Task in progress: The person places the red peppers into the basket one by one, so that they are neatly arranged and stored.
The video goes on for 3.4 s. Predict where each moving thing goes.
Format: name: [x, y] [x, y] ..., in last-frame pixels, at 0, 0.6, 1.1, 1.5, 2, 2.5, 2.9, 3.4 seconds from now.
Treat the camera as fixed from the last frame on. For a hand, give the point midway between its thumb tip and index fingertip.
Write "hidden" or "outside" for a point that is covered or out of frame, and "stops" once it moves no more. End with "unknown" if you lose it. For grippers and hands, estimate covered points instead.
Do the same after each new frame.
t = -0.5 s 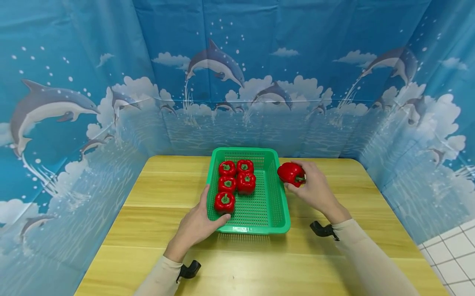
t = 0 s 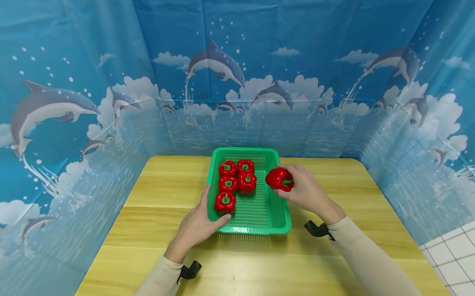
red bell pepper: [280, 179] [267, 184] [257, 189] [252, 192] [249, 198] [247, 201] stops
right hand: [283, 179] [271, 185] [261, 190] [257, 193] [255, 198] stops

